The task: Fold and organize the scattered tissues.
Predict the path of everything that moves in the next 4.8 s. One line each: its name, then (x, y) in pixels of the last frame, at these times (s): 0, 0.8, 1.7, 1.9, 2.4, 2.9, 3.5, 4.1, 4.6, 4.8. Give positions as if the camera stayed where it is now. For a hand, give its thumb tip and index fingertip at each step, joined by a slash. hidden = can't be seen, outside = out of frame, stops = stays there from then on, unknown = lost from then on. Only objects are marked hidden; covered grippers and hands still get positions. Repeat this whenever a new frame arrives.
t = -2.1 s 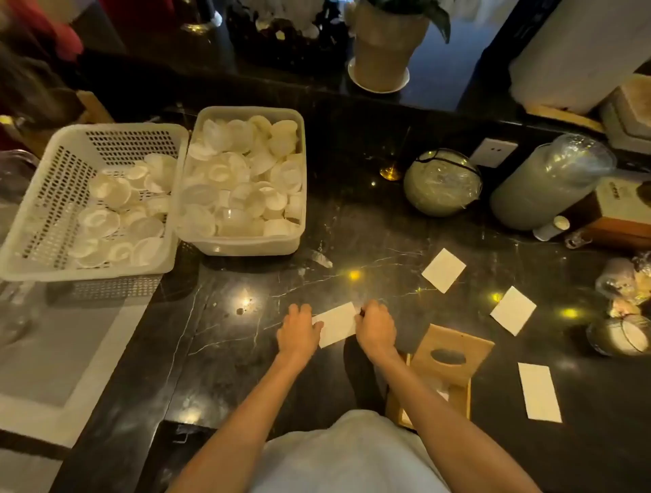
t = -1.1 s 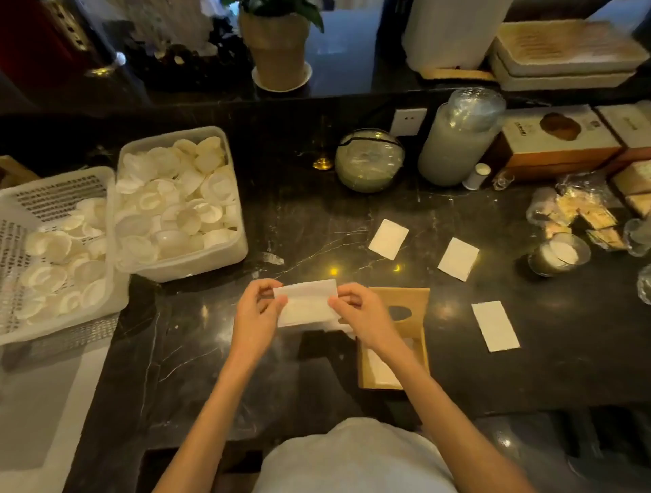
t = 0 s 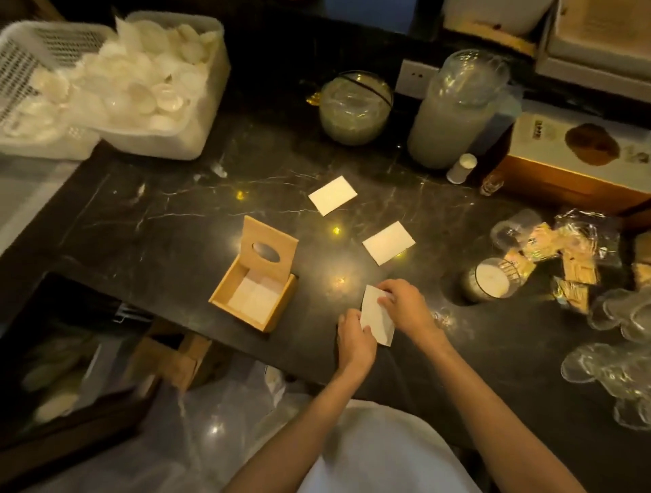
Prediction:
white folded tissue: (376, 315) (380, 320) (385, 236) (385, 236) (381, 234) (328, 188) (351, 220) (390, 307) (388, 337) (390, 340)
left hand: (368, 322)/(363, 315) (369, 330)/(358, 318) (375, 246)/(366, 241) (378, 250)/(363, 242) (369, 238)/(367, 228) (322, 201)/(306, 193) (344, 229)/(337, 212) (372, 306)/(375, 302) (373, 337)/(370, 314) (374, 348)/(375, 318)
right hand: (381, 296)/(378, 288) (391, 302)/(391, 292) (403, 229)/(399, 225) (402, 229)/(398, 225) (393, 235)/(392, 226) (343, 183)/(340, 175) (363, 223)/(361, 208) (404, 318)/(403, 308) (406, 341)/(404, 322) (405, 346)/(409, 322)

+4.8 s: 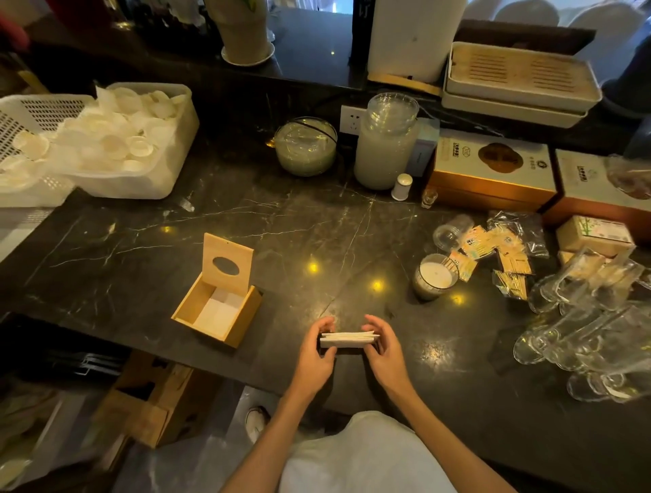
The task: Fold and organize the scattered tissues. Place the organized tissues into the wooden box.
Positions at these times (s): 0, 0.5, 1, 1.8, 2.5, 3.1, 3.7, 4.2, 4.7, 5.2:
white folded tissue: (349, 340) (349, 341) (347, 341) (341, 343) (248, 310) (200, 293) (212, 315) (219, 319) stops
left hand: (335, 349)/(333, 320) (338, 352)/(340, 325) (334, 348)/(339, 330) (326, 325)/(331, 317) (193, 286)/(210, 283) (191, 303)/(204, 285) stops
right hand: (364, 344)/(365, 320) (364, 350)/(365, 312) (358, 346)/(353, 321) (341, 334)/(339, 328) (249, 307)/(250, 298) (208, 285)/(211, 278) (217, 304)/(218, 300) (218, 305)/(220, 305) (218, 312)/(222, 304) (221, 309)/(226, 305)

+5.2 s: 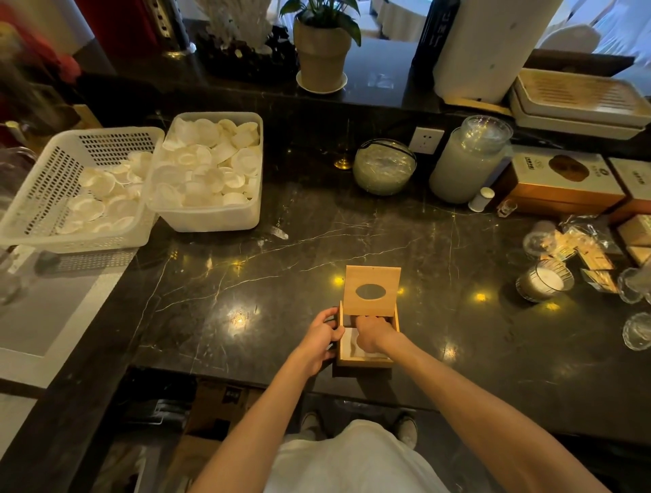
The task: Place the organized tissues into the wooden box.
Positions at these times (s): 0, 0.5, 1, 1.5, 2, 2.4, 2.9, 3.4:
left hand: (340, 332)/(340, 310) (340, 332)/(340, 310) (341, 330)/(334, 315) (350, 344)/(345, 330) (354, 318)/(347, 310) (350, 307)/(352, 293) (350, 325)/(345, 297) (345, 358)/(327, 329)
right hand: (363, 335)/(358, 329) (356, 347)/(355, 326) (359, 341)/(354, 320) (385, 348)/(387, 332) (395, 325)/(395, 317) (398, 313)/(375, 311) (377, 344)/(407, 314) (380, 367)/(392, 331)

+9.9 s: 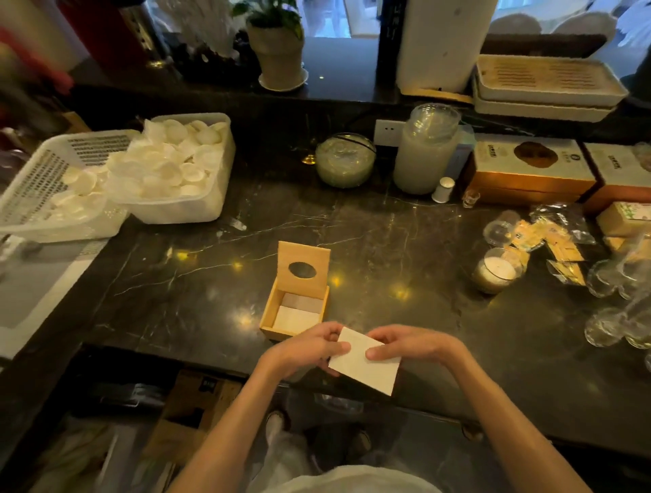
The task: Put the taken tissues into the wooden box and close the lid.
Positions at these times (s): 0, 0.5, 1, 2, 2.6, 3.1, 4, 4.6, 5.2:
thick stack of white tissues: (364, 361) (266, 289) (261, 292) (267, 303) (268, 305) (265, 304) (274, 303) stops
left hand: (349, 345)/(353, 336) (265, 261)/(261, 247) (285, 257)/(294, 251) (286, 256)/(294, 251) (286, 257)/(293, 251) (286, 256)/(293, 251) (278, 312)/(288, 301) (280, 309)/(286, 308) (282, 327)/(289, 307)
right hand: (362, 355)/(356, 349) (293, 296)/(293, 287) (289, 305)/(291, 289) (292, 314)/(299, 310) (289, 312)/(297, 310) (284, 312)/(290, 301) (309, 318)/(312, 301) (312, 315)/(317, 313) (294, 327)/(308, 305)

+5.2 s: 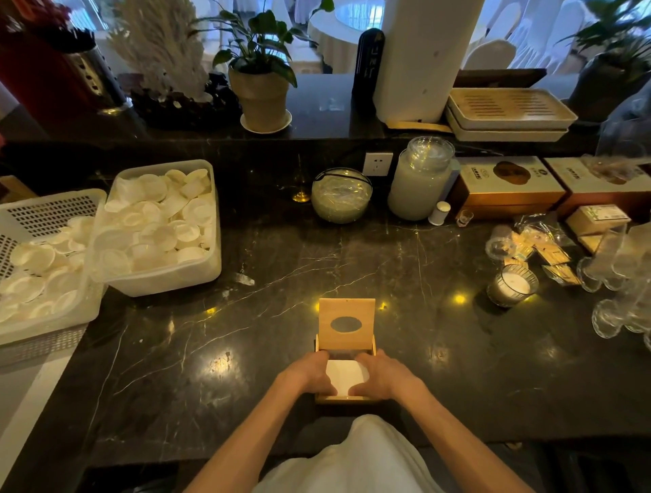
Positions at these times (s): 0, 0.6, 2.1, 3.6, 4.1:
left hand: (334, 391)/(331, 364) (321, 347)/(312, 334) (326, 370)/(316, 328) (322, 370)/(338, 336) (339, 353)/(344, 354)
right hand: (350, 389)/(353, 359) (391, 348)/(381, 341) (348, 357)/(348, 353) (350, 367)/(348, 367) (354, 367)/(352, 366)

